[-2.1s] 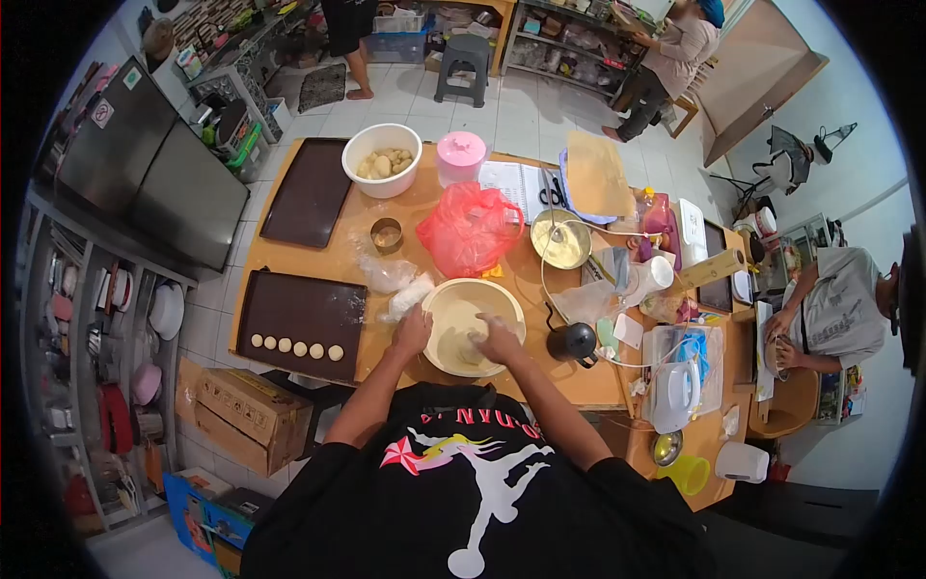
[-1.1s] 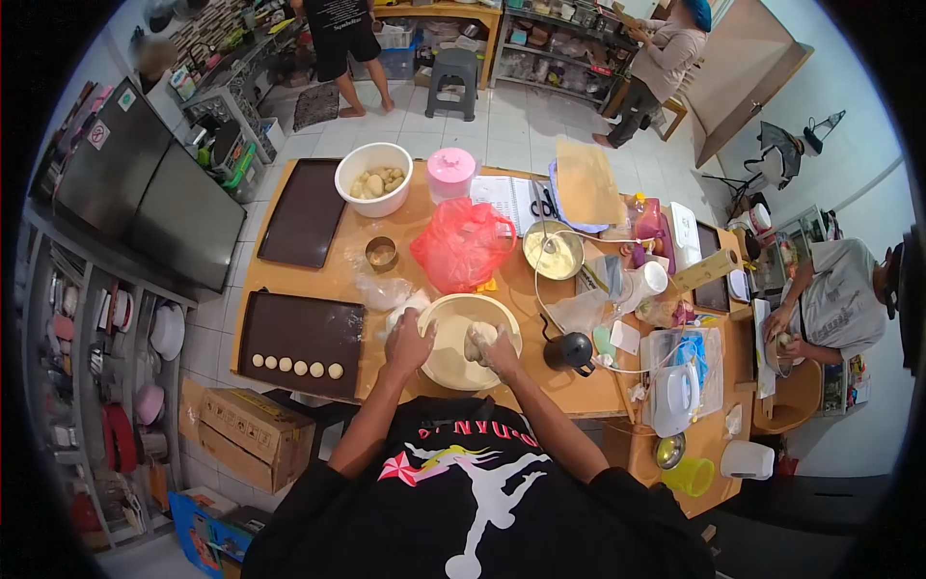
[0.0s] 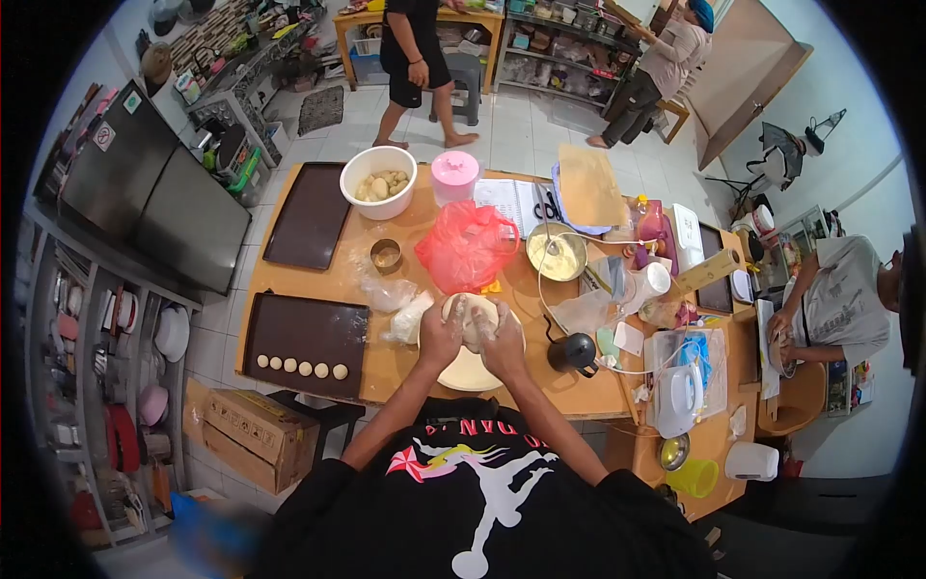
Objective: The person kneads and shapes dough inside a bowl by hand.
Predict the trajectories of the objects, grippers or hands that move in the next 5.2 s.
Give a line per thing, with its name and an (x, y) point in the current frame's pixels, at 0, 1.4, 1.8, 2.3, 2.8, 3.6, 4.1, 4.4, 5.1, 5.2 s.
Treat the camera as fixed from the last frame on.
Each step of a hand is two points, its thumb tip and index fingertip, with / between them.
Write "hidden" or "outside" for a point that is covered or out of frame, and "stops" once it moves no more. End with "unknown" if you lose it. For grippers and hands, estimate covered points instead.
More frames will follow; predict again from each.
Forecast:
left hand: (462, 301)/(463, 303) (445, 292)/(456, 290) (446, 282)/(461, 291) (454, 286)/(482, 293) (442, 293)/(462, 292) (459, 286)/(459, 293) (448, 291)/(467, 298) (457, 300)/(487, 298) (459, 290)/(463, 290) (455, 284)/(459, 292)
right hand: (478, 311)/(488, 300) (482, 301)/(483, 293) (483, 297)/(483, 304) (507, 295)/(485, 298) (487, 293)/(494, 290) (475, 302)/(483, 301) (508, 296)/(501, 300) (497, 290)/(476, 291) (478, 295)/(485, 300) (482, 292)/(489, 299)

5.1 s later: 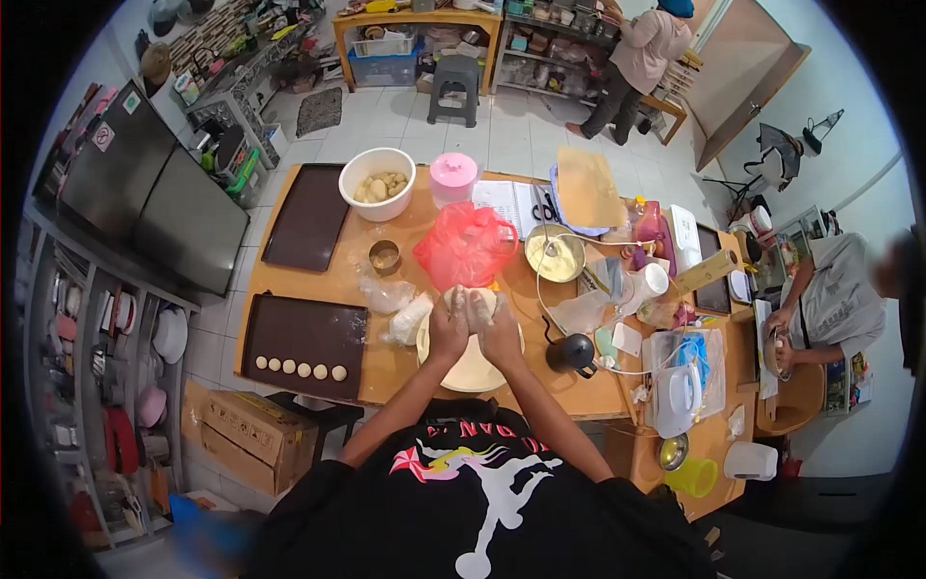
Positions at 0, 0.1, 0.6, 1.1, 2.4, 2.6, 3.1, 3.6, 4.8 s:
lump of pale dough: (473, 307) (473, 305) (475, 309) (474, 308) (477, 314) (485, 316) (481, 329) stops
left hand: (459, 291)/(462, 291) (455, 286)/(459, 293) (438, 282)/(462, 286) (441, 294)/(466, 285) (438, 288)/(452, 300) (448, 293)/(471, 304) (448, 312)/(476, 306) (467, 307)/(472, 311) (455, 316)/(464, 304)
right hand: (477, 296)/(484, 301) (481, 293)/(488, 301) (512, 290)/(490, 298) (501, 280)/(493, 294) (515, 297)/(500, 311) (526, 295)/(496, 298) (503, 301)/(504, 305) (493, 313)/(496, 312) (513, 296)/(482, 301)

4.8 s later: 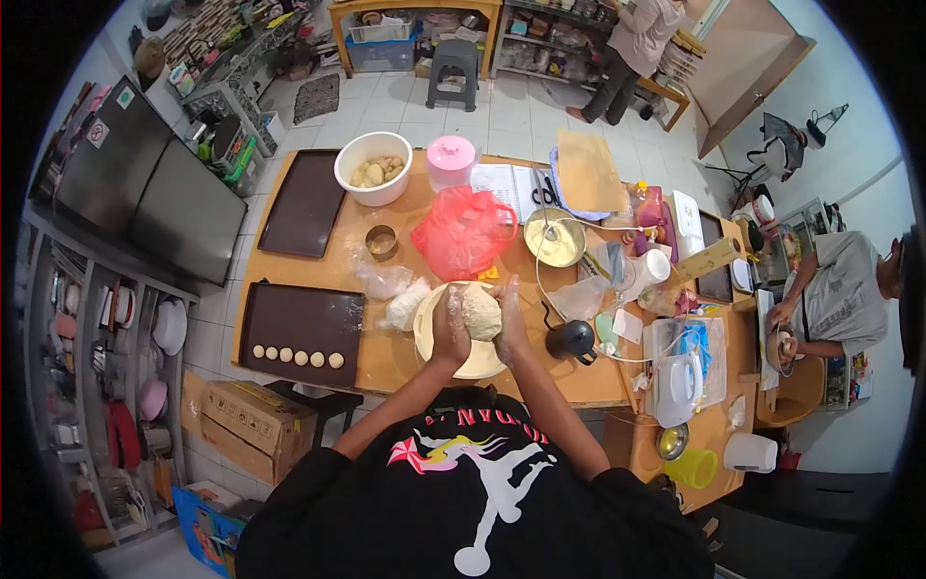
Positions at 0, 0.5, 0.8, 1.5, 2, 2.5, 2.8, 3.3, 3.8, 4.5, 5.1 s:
lump of pale dough: (479, 311) (483, 307) (482, 312) (488, 319) (478, 339) (479, 338) (469, 336) (470, 335) (474, 340) (476, 357) (481, 347)
left hand: (451, 302)/(461, 290) (470, 294)/(472, 286) (459, 290)/(483, 294) (467, 315)/(456, 319) (455, 331)/(444, 333) (429, 333)/(420, 333) (424, 330)/(416, 329) (427, 331)/(419, 327) (425, 317)/(417, 314) stops
right hand: (511, 281)/(480, 287) (498, 292)/(488, 291) (508, 290)/(479, 288) (507, 296)/(482, 298) (485, 323)/(479, 332) (476, 344)/(478, 326) (467, 345)/(468, 322) (462, 347)/(468, 327) (464, 338)/(464, 324) (464, 357)/(469, 338) (464, 336)/(471, 333)

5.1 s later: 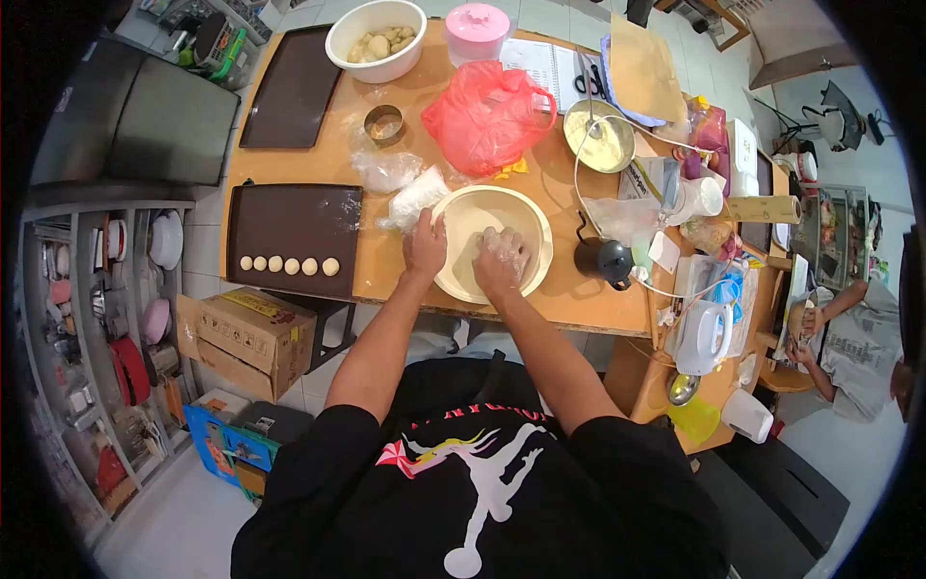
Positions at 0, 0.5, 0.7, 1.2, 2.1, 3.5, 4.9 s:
lump of pale dough: (501, 256) (494, 261) (504, 271) (488, 274) (488, 243) (478, 240) (477, 254)
right hand: (482, 242)/(490, 239) (494, 240)/(496, 228) (499, 272)/(497, 252) (479, 271)/(483, 266) (476, 238)/(479, 228) (490, 220)/(486, 225) (471, 248)/(468, 255)

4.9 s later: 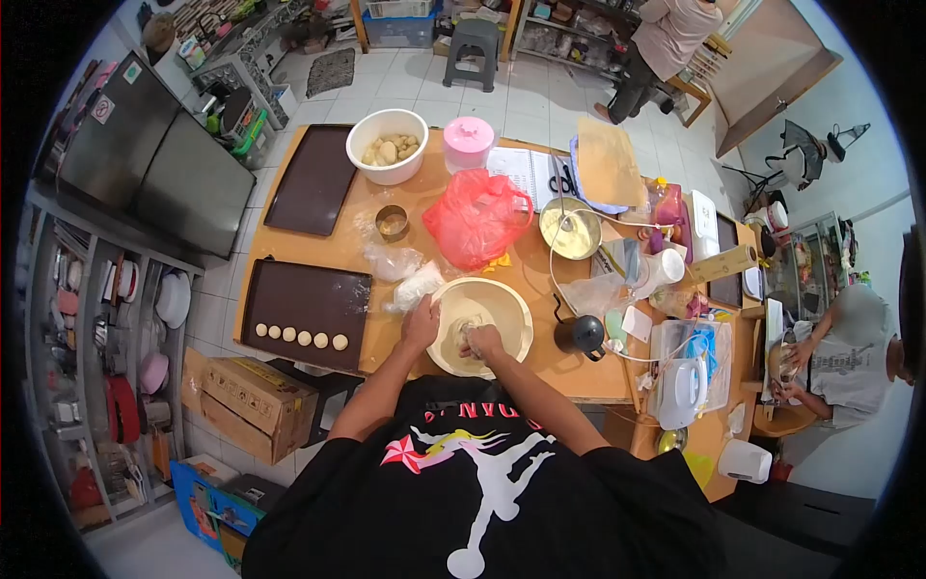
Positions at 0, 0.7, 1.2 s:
right hand: (463, 330)/(461, 338) (471, 326)/(475, 324) (474, 357)/(475, 353)

